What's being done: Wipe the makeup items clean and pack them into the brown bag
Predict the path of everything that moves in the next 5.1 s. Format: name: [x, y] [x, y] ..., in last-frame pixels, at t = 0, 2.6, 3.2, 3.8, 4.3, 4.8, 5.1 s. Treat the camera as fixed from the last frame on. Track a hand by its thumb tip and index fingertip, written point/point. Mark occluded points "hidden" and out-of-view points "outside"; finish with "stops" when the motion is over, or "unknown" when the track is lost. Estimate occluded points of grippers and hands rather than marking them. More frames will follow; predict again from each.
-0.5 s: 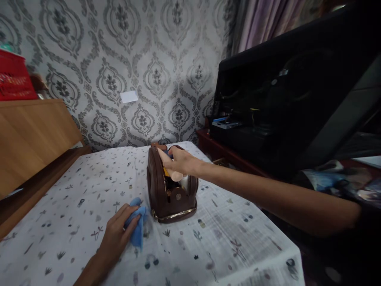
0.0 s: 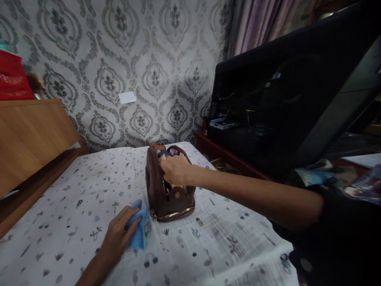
blue cleaning cloth: [139, 226] hidden [105, 206] stops
right hand: [166, 175]/[164, 171] [161, 133]/[163, 140] [165, 139]/[168, 138] [168, 138]/[170, 138] [170, 143]/[169, 146] [176, 155]/[171, 150] [181, 162]/[175, 156]

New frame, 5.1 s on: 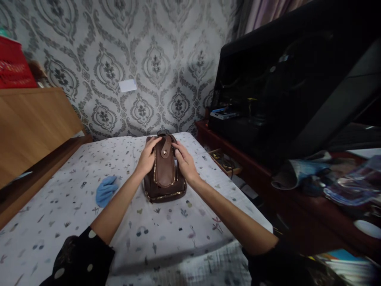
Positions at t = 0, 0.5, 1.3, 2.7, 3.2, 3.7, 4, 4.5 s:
left hand: [159, 148]/[163, 138] [157, 156]/[157, 146] [161, 169]/[156, 149] [154, 135]/[152, 138] [154, 131]/[152, 131] [161, 131]/[158, 132] [169, 131]/[167, 132] unknown
right hand: [175, 149]/[170, 144] [176, 150]/[170, 144] [170, 154]/[169, 145] [156, 178]/[171, 157] [162, 175]/[169, 158] [163, 175]/[169, 159] [171, 140]/[171, 135] [164, 141]/[165, 136]

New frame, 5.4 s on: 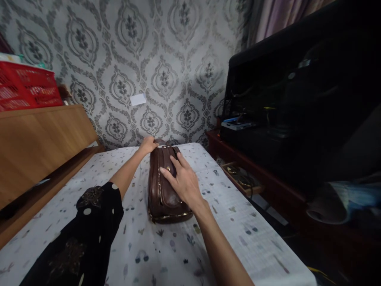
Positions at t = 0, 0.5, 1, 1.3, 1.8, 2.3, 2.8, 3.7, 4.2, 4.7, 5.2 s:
left hand: [159, 146]/[156, 146] [163, 145]/[162, 145] [172, 143]/[170, 145] [172, 141]/[169, 145] [161, 146]/[156, 146] [157, 146]/[154, 148] [174, 144]/[170, 146] [160, 148]/[156, 150] [157, 149]/[155, 151] [174, 150]/[174, 149] [176, 148]/[169, 152]
right hand: [162, 168]/[171, 157] [163, 170]/[171, 157] [162, 172]/[167, 158] [162, 173]/[167, 158] [163, 172]/[169, 160] [164, 172]/[169, 160] [163, 172]/[169, 161] [168, 181]/[172, 170] [168, 183]/[172, 170] [164, 173]/[171, 159] [163, 171]/[170, 160]

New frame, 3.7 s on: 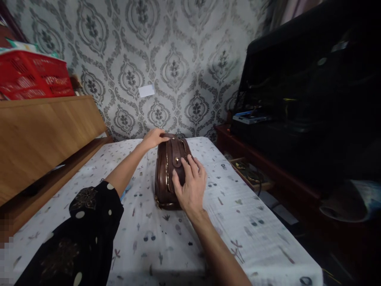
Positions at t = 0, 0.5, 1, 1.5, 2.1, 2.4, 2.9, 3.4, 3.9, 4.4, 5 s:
left hand: [168, 139]/[164, 141] [165, 140]/[163, 142] [182, 141]/[182, 141] [185, 139]/[178, 143] [183, 138]/[178, 143] [184, 141]/[180, 145] [185, 142]/[181, 148] [167, 140]/[164, 143] [168, 138]/[165, 146] [189, 150]/[185, 151] [189, 146]/[181, 151]
right hand: [176, 170]/[180, 159] [177, 171]/[180, 159] [172, 162]/[180, 150] [171, 161]/[178, 151] [187, 157]/[183, 153] [190, 157]/[185, 152] [193, 157]/[187, 151] [182, 166]/[187, 154] [182, 166]/[187, 154] [188, 166]/[186, 157] [187, 165]/[187, 155]

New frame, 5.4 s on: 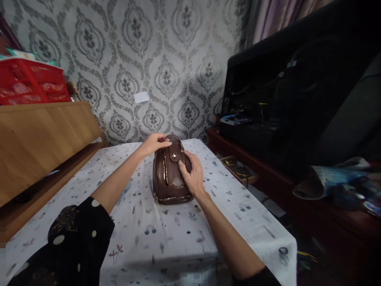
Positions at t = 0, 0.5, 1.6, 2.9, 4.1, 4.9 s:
left hand: [172, 143]/[168, 145] [165, 143]/[161, 147] [184, 175]/[186, 166] stops
right hand: [180, 161]/[182, 152] [172, 166]/[180, 151] [181, 155]/[180, 149] [179, 150]/[182, 146] [161, 150]/[168, 152] [171, 153]/[169, 145]

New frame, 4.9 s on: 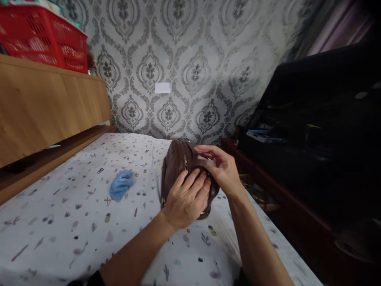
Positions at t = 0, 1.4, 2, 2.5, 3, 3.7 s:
left hand: [206, 192]/[210, 179] [193, 172]/[188, 164] unknown
right hand: [198, 160]/[197, 150] [202, 175]/[210, 159] unknown

